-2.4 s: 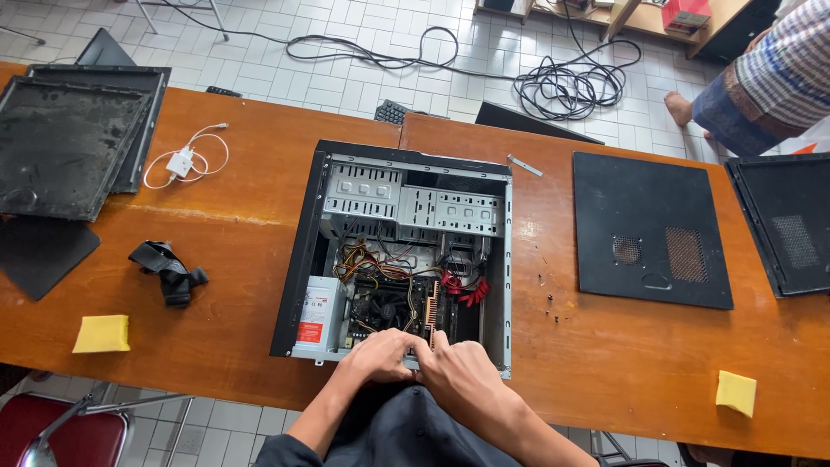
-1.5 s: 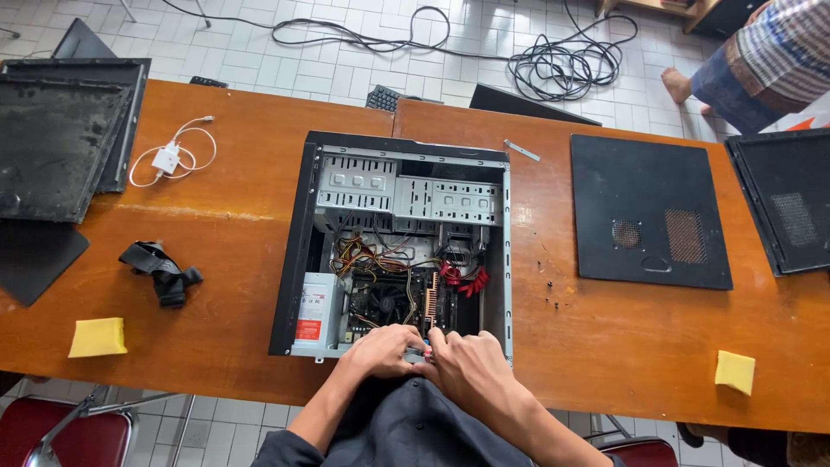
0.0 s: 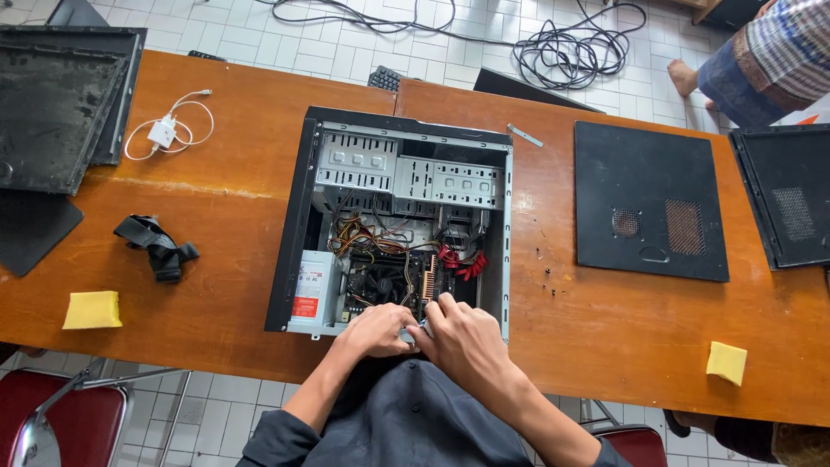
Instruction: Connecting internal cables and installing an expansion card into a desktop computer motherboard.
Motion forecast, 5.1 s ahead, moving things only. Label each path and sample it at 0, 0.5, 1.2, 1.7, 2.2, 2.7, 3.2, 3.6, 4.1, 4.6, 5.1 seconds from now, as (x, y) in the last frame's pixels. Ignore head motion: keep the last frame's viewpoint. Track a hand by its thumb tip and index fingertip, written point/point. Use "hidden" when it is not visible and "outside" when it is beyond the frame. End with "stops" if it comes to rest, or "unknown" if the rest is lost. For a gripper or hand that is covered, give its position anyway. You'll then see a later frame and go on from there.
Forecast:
right hand: (408, 328)/(435, 323) (407, 346)/(441, 331) (400, 342)/(430, 323) (412, 334)/(426, 329) (432, 337)/(433, 322) (437, 350)/(435, 329) (411, 347)/(444, 325) (413, 346)/(434, 332) (404, 348)/(432, 338) (410, 330)/(430, 331) (412, 338)/(421, 348)

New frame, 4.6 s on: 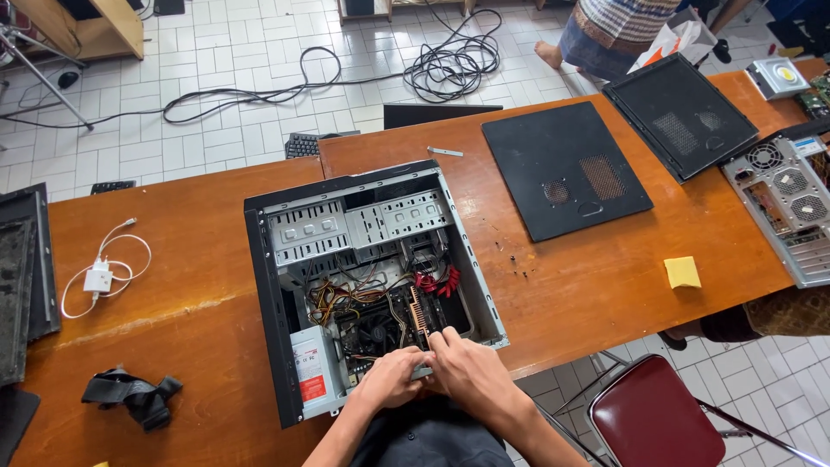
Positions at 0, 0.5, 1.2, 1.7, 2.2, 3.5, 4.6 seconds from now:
left hand: (427, 381)/(430, 369) (428, 382)/(425, 372) (427, 382)/(424, 373) (431, 380)/(421, 371) (422, 380)/(418, 375) (419, 380)/(419, 373) (420, 382)/(412, 375)
right hand: (421, 365)/(438, 357) (425, 371)/(437, 376) (425, 375)/(432, 354) (432, 371)/(432, 360) (424, 378)/(432, 355) (409, 360)/(388, 354) (428, 352)/(422, 371)

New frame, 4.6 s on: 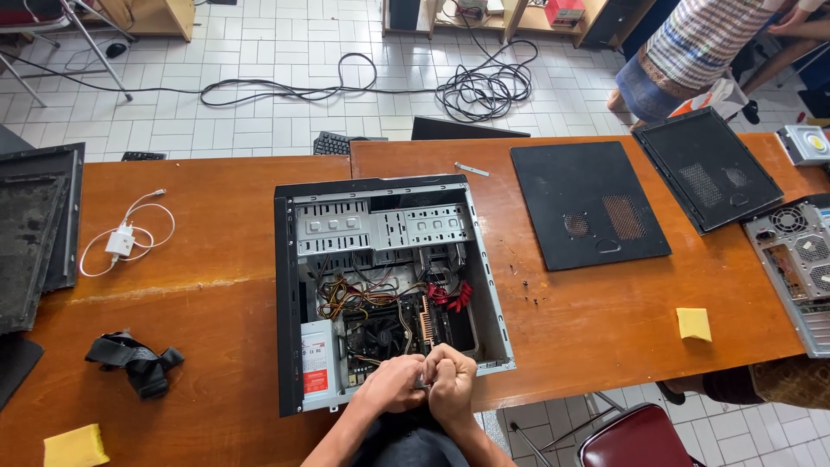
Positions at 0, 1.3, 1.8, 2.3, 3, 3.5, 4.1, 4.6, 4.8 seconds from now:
screwdriver with red and white handle: (431, 377) (443, 380) (444, 373) (432, 373) (434, 376) (440, 373) (436, 366) (450, 363) (455, 355)
left hand: (421, 393)/(414, 385) (425, 391)/(429, 384) (424, 392)/(433, 388) (420, 394)/(416, 383) (424, 391)/(419, 380) (423, 394)/(423, 385) (427, 391)/(418, 368) (423, 396)/(415, 387) (422, 395)/(429, 383)
right hand: (438, 363)/(431, 381) (441, 372)/(435, 385) (443, 359)/(442, 368) (432, 360)/(426, 358) (430, 368)/(421, 366) (441, 354)/(444, 354) (418, 369)/(399, 367) (439, 351)/(443, 352) (444, 346)/(443, 340)

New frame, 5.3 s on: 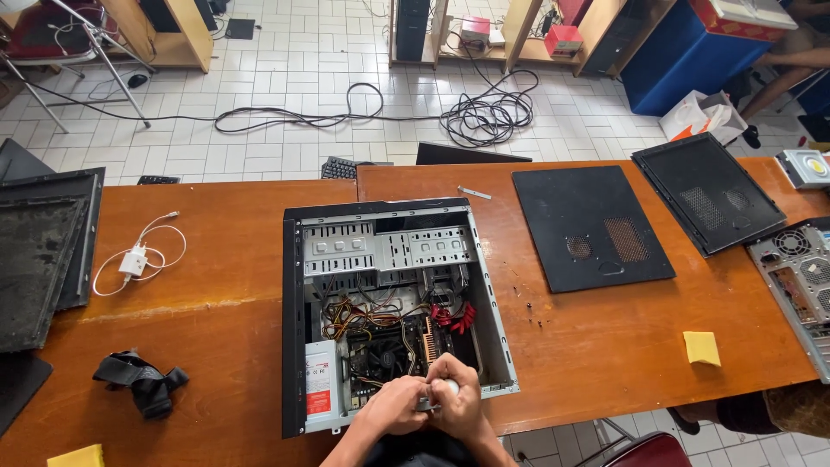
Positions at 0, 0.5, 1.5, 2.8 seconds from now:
left hand: (424, 414)/(418, 411) (427, 418)/(428, 404) (434, 416)/(441, 399) (425, 415)/(421, 404)
right hand: (436, 381)/(433, 387) (451, 365)/(445, 368) (448, 395)/(453, 397) (432, 378)/(432, 404)

